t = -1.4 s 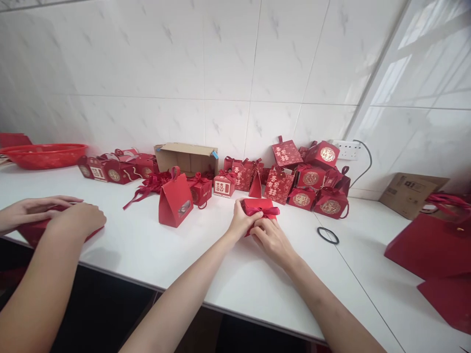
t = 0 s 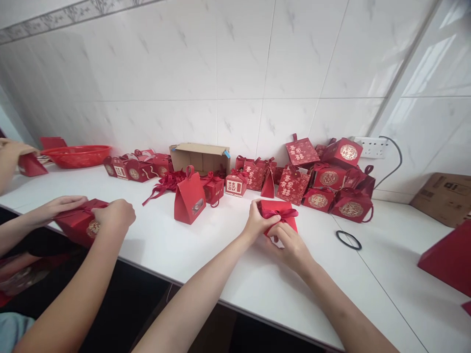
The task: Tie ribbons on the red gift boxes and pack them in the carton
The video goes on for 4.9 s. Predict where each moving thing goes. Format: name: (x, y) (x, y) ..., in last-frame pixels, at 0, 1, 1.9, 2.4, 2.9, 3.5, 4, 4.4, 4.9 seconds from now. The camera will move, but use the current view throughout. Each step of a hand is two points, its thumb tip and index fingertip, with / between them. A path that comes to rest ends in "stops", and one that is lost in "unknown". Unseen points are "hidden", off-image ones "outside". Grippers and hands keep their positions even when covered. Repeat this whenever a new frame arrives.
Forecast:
left hand: (278, 217)/(264, 204) (278, 218)/(263, 203) (279, 218)/(265, 204) (282, 220)/(268, 203) (269, 206)/(260, 214) (265, 209)/(263, 215) stops
right hand: (269, 235)/(269, 243) (264, 240)/(264, 249) (263, 243)/(265, 251) (290, 216)/(292, 218) (290, 213)/(295, 223) (294, 210)/(298, 224) (291, 213)/(297, 224) stops

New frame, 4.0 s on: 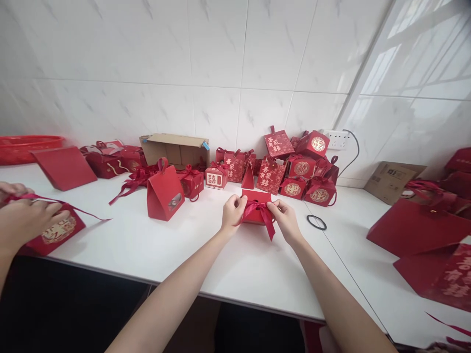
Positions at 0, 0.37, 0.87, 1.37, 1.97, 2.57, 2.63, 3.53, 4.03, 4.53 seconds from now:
red hexagonal gift box with ribbon bow: (256, 209) (258, 211) (257, 212) (261, 215) (257, 210) (259, 212) (260, 210) (226, 184) (217, 189) (213, 192)
left hand: (247, 196)/(239, 209) (246, 197)/(241, 209) (245, 199)/(241, 210) (246, 199)/(242, 212) (246, 195)/(241, 205) (244, 202)/(241, 194) (244, 205)/(239, 192) (234, 191)/(206, 179) (229, 195)/(205, 178) (242, 203)/(242, 188)
right hand: (267, 203)/(273, 213) (270, 201)/(275, 212) (269, 204)/(273, 213) (268, 208)/(270, 209) (271, 201)/(276, 211) (281, 198)/(270, 203) (281, 199)/(270, 204) (285, 197)/(272, 208) (281, 203)/(276, 207) (357, 190)/(369, 189)

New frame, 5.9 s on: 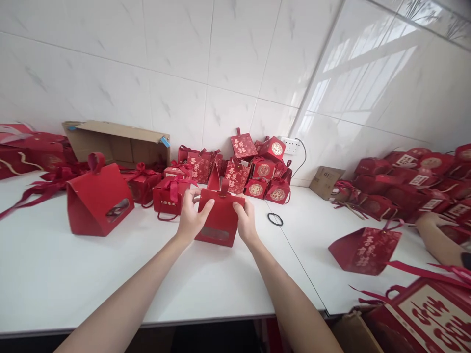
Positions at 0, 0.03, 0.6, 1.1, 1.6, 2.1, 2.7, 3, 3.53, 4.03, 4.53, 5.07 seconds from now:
plain red triangular gift box with window: (218, 219) (219, 219) (220, 228) (224, 231) (222, 233) (221, 233) (221, 234) (220, 234) (221, 235) (221, 234) (220, 235) (213, 239)
left hand: (213, 200)/(203, 193) (213, 200)/(203, 192) (218, 201)/(219, 200) (219, 205)/(228, 205) (221, 205)/(225, 205) (221, 205)/(227, 202) (220, 204)/(229, 201) (218, 204)/(228, 194) (221, 203)/(225, 196) (220, 204)/(226, 204) (217, 206)/(227, 199) (219, 206)/(227, 199)
right hand: (235, 202)/(233, 204) (235, 202)/(233, 205) (234, 201)/(235, 202) (233, 202)/(237, 205) (230, 205)/(232, 209) stops

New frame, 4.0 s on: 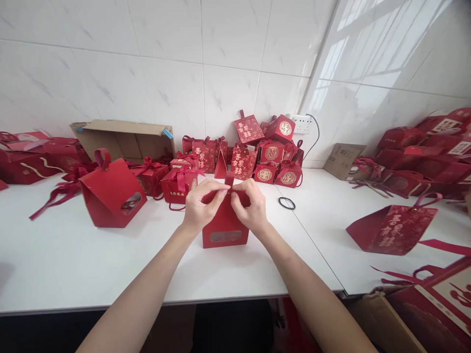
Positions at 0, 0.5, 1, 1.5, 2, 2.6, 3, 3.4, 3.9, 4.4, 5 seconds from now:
plain red triangular gift box with window: (225, 220) (225, 220) (225, 223) (225, 227) (227, 226) (223, 221) (222, 221) (222, 222) (222, 221) (222, 221) (237, 195)
left hand: (225, 190)/(231, 190) (222, 193)/(232, 184) (224, 192)/(232, 184) (224, 195)/(233, 190) (224, 196)/(234, 187) (220, 194)/(231, 184) (219, 193)/(231, 183) (220, 193)/(231, 183) (223, 190)/(230, 183) (220, 189)/(230, 185) (217, 186)/(217, 180)
right hand: (235, 192)/(232, 193) (235, 193)/(232, 192) (233, 193)/(231, 193) (229, 199)/(238, 194) unknown

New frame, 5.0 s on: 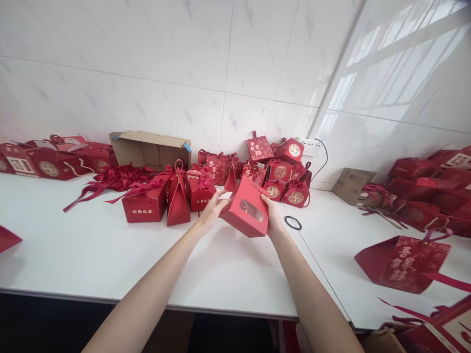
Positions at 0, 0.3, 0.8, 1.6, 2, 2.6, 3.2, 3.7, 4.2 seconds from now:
plain red triangular gift box with window: (247, 208) (252, 202) (222, 184) stops
red floral gift box with gold characters: (403, 264) (403, 264) (403, 264) (396, 260) (373, 255) (234, 218) (244, 223) (243, 229) (244, 229)
left hand: (229, 198)/(228, 192) (221, 196)/(219, 191) (238, 225)/(242, 224) (235, 219)/(239, 215) (233, 219)/(238, 215) (233, 205)/(231, 201) (237, 214)/(227, 208) (240, 206)/(233, 208) (241, 207)/(242, 208)
right hand: (260, 194)/(251, 197) (259, 197)/(263, 192) (240, 224)/(232, 223) (370, 221)/(374, 216) (370, 221)/(365, 225) (240, 209)/(244, 212) (257, 203)/(257, 202) (251, 210)/(250, 212) (252, 210)/(250, 211)

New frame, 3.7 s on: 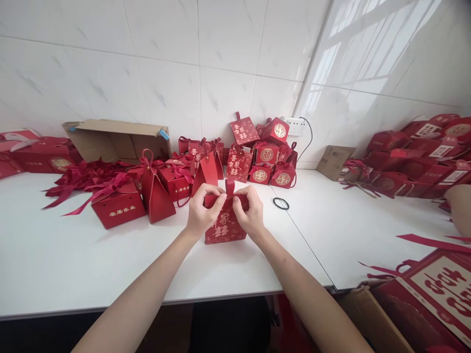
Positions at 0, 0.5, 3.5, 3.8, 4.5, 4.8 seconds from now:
left hand: (223, 194)/(217, 198) (225, 196)/(226, 196) (224, 193)/(229, 190) stops

